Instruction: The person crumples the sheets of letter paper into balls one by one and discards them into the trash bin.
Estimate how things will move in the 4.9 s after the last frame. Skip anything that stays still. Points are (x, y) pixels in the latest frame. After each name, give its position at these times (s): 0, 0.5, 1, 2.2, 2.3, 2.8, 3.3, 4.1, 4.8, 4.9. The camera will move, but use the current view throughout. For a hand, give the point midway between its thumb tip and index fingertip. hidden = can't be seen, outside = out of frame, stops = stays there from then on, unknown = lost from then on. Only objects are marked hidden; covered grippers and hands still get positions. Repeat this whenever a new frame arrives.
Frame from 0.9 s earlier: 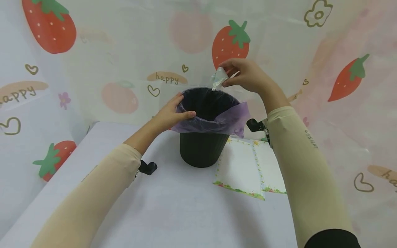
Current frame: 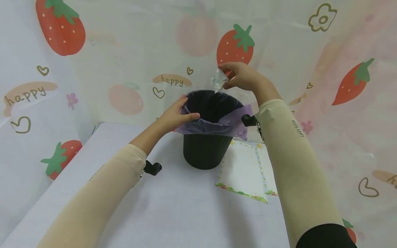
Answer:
letter paper with decorated border: (242, 170) (242, 170) (242, 170) (242, 170) (242, 170) (242, 170) (244, 169) (242, 180) (239, 198) (239, 198)
left hand: (191, 108) (191, 107) (190, 106) (208, 152) (212, 157) (224, 166) (220, 174) (216, 184) (209, 198) (210, 197)
right hand: (216, 81) (221, 81) (235, 99) (247, 140) (248, 142) (253, 151) (253, 156) (255, 167) (251, 176) (251, 177)

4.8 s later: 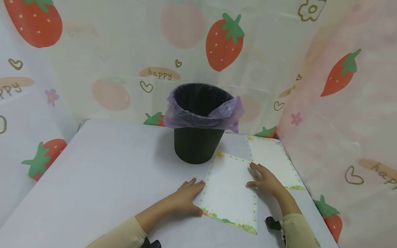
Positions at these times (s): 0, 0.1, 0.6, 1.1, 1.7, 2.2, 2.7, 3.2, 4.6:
letter paper with decorated border: (231, 192) (231, 191) (229, 194) (229, 193) (230, 190) (235, 194) (239, 190) (243, 180) (197, 161)
left hand: (202, 193) (202, 192) (201, 196) (201, 196) (201, 195) (201, 195) (203, 190) (204, 171) (181, 155)
right hand: (242, 170) (242, 170) (243, 174) (241, 175) (244, 170) (259, 171) (259, 172) (266, 168) (213, 143)

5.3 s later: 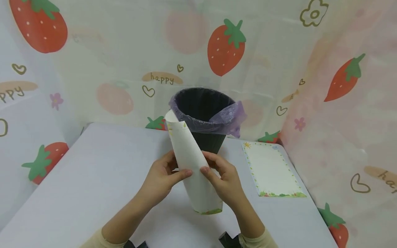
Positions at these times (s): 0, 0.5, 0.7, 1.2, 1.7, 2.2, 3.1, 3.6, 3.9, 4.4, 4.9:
letter paper with decorated border: (195, 165) (198, 163) (203, 160) (202, 160) (198, 157) (200, 157) (199, 167) (203, 166) (198, 171) (193, 177) (194, 176)
left hand: (189, 158) (184, 159) (188, 161) (191, 161) (186, 160) (189, 168) (193, 175) (190, 172) (187, 158) stops
right hand: (199, 158) (203, 160) (207, 157) (202, 158) (215, 156) (202, 159) (199, 168) (201, 165) (196, 170) (191, 173) (195, 171)

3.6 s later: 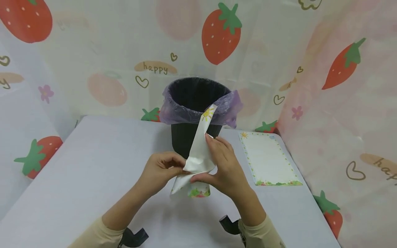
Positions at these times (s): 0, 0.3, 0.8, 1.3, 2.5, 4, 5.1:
letter paper with decorated border: (198, 158) (193, 164) (188, 169) (189, 168) (196, 169) (192, 164) (193, 162)
left hand: (185, 165) (182, 150) (183, 152) (181, 153) (189, 160) stops
right hand: (196, 158) (191, 162) (185, 166) (190, 164) (196, 161) (192, 157) (195, 157)

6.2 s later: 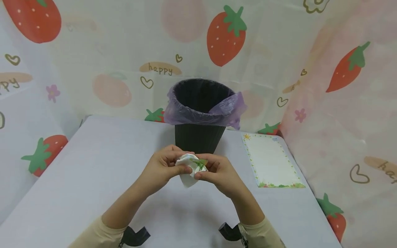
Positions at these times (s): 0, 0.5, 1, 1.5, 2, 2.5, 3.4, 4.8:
letter paper with decorated border: (191, 169) (202, 164) (196, 164) (191, 161) (193, 161) (196, 164) (197, 166) (196, 173)
right hand: (190, 165) (201, 156) (196, 158) (194, 165) (189, 163) (192, 162) (193, 160) (189, 169)

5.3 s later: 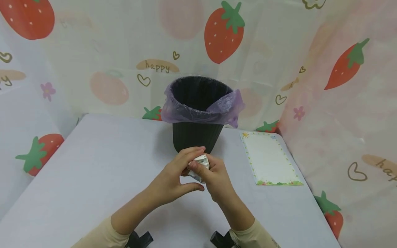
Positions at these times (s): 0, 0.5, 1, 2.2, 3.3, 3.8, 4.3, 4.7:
letter paper with decorated border: (199, 167) (193, 168) (191, 172) (195, 164) (196, 163) (195, 158) (194, 163) (194, 165)
left hand: (201, 168) (194, 159) (189, 161) (194, 164) (196, 164) (191, 157) stops
right hand: (186, 161) (188, 161) (187, 174) (187, 163) (186, 164) (190, 158) (198, 163) (199, 166)

